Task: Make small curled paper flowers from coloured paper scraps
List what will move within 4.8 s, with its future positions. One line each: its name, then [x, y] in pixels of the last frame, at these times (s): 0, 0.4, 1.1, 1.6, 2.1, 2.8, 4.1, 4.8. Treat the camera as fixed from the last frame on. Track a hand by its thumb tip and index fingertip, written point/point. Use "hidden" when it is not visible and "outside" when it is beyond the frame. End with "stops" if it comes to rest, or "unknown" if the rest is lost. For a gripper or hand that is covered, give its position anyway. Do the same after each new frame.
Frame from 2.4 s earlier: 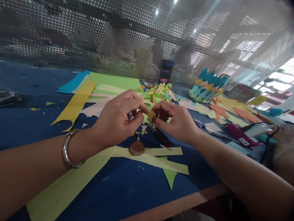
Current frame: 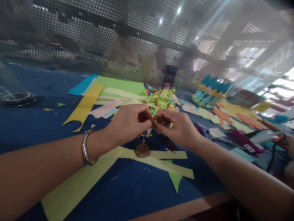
left hand: [149, 122]/[150, 122] [148, 125]/[149, 125] [149, 122]/[148, 122] [149, 128]/[149, 129] [150, 124]/[150, 125] [149, 123]/[150, 124] [149, 123]/[150, 123] [148, 125]/[148, 126]

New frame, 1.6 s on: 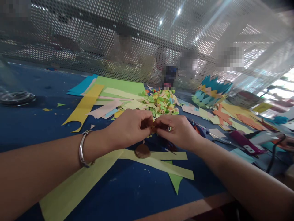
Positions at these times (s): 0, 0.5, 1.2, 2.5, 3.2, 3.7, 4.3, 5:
small yellow paper flower: [153, 128] [153, 125] [153, 123] [153, 123] [152, 125] [152, 124] [151, 123] [152, 118]
left hand: [149, 128]/[150, 130] [150, 125]/[150, 125] [149, 123]/[150, 125] [149, 123]/[150, 124] [148, 125]/[149, 127] [147, 124]/[149, 124] [146, 124]/[148, 124] [150, 117]/[148, 119]
right hand: [158, 129]/[156, 130] [157, 127]/[154, 127] [158, 127]/[153, 126] [157, 127]/[154, 126] [157, 128]/[155, 130] [158, 127]/[153, 127] [156, 126]/[153, 124] [172, 118]/[173, 117]

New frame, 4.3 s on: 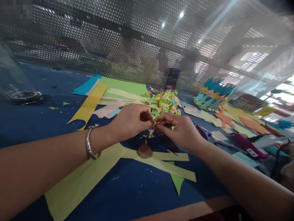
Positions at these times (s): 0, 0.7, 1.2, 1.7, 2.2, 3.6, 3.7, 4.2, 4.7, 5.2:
small yellow paper flower: [154, 123] [155, 118] [156, 118] [158, 119] [163, 125] [163, 130] [163, 130] [164, 129] [156, 108] [155, 108]
blue hot glue gun: [203, 132] [203, 132] [203, 132] [224, 129] [223, 138] [210, 145] [210, 144] [216, 144] [213, 129] [193, 128]
left hand: [149, 124]/[151, 124] [153, 118]/[151, 119] [155, 117]/[152, 117] [156, 120]/[154, 118] [160, 127]/[159, 127] [158, 132]/[159, 132] [158, 131]/[159, 132] [161, 131]/[160, 130] [155, 110]/[152, 108] [153, 110]/[151, 106]
right hand: [159, 127]/[156, 125] [175, 119]/[176, 118] [204, 140]/[212, 141] [222, 134]/[219, 134] [221, 140]/[212, 139] [194, 150]/[205, 171] [193, 150]/[204, 170] [196, 151]/[210, 173] [206, 130]/[214, 139] [191, 131]/[195, 134]

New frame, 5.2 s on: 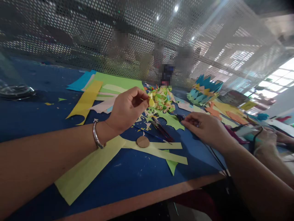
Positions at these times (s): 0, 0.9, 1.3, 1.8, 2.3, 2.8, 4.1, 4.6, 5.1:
small yellow paper flower: [152, 102] [150, 102] [150, 102] [150, 103] [152, 105] [156, 113] stops
left hand: [150, 104]/[148, 101] [147, 102]/[147, 101] [148, 103]/[148, 101] [149, 103]/[148, 102] [152, 110]/[148, 109] [154, 115]/[152, 114] [154, 113]/[150, 113] [153, 115]/[151, 114] [153, 115]/[150, 114]
right hand: [184, 123]/[186, 125] [154, 127]/[149, 129] [156, 130]/[152, 129] [156, 128]/[154, 130] [165, 111]/[167, 112] [163, 108]/[166, 108] [160, 111]/[161, 108] [160, 112]/[160, 111] [160, 111]/[161, 111]

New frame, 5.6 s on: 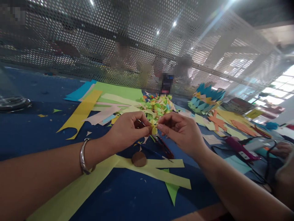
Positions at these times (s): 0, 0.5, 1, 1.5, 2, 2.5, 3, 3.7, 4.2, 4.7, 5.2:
small yellow paper flower: [154, 128] [152, 123] [154, 122] [154, 123] [152, 121] [153, 120] [154, 120] hidden hidden hidden hidden
left hand: [151, 130]/[148, 129] [151, 123]/[146, 125] [152, 123]/[147, 123] [151, 126]/[148, 126] [148, 122]/[145, 121] [148, 120]/[145, 120] [149, 122]/[147, 122] [137, 111]/[142, 107] [127, 118]/[134, 118] [105, 108]/[107, 111] [110, 119]/[105, 113]
right hand: [158, 126]/[159, 126] [158, 125]/[158, 122] [159, 123]/[160, 120] [159, 125]/[159, 121] [155, 125]/[159, 125] [155, 126]/[157, 127] [157, 125]/[158, 128] [175, 106]/[176, 111] [163, 123]/[166, 127] [149, 152]/[151, 153] [148, 153]/[147, 152]

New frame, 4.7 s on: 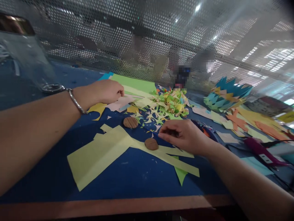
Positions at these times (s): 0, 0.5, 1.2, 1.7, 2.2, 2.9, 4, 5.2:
brown cardboard disc: [151, 144] [151, 144] [151, 144] [151, 140] [157, 125] [158, 120] [161, 121] [154, 110]
pale pink paper strip: [120, 103] [120, 102] [138, 90] [142, 102] [149, 103] [158, 105] [165, 103] [160, 99]
left hand: [122, 95]/[123, 98] [125, 106]/[121, 100] [145, 94]/[142, 93] [150, 101]/[149, 100] [152, 101]/[153, 102] [163, 125]/[163, 111] [166, 119]/[164, 123] [159, 110]/[155, 109]
right hand: [161, 135]/[161, 137] [159, 137]/[158, 136] [153, 148]/[153, 137] [152, 147]/[150, 136] [156, 132]/[159, 123] [159, 129]/[158, 120] [166, 116]/[170, 121] [169, 128]/[174, 130]

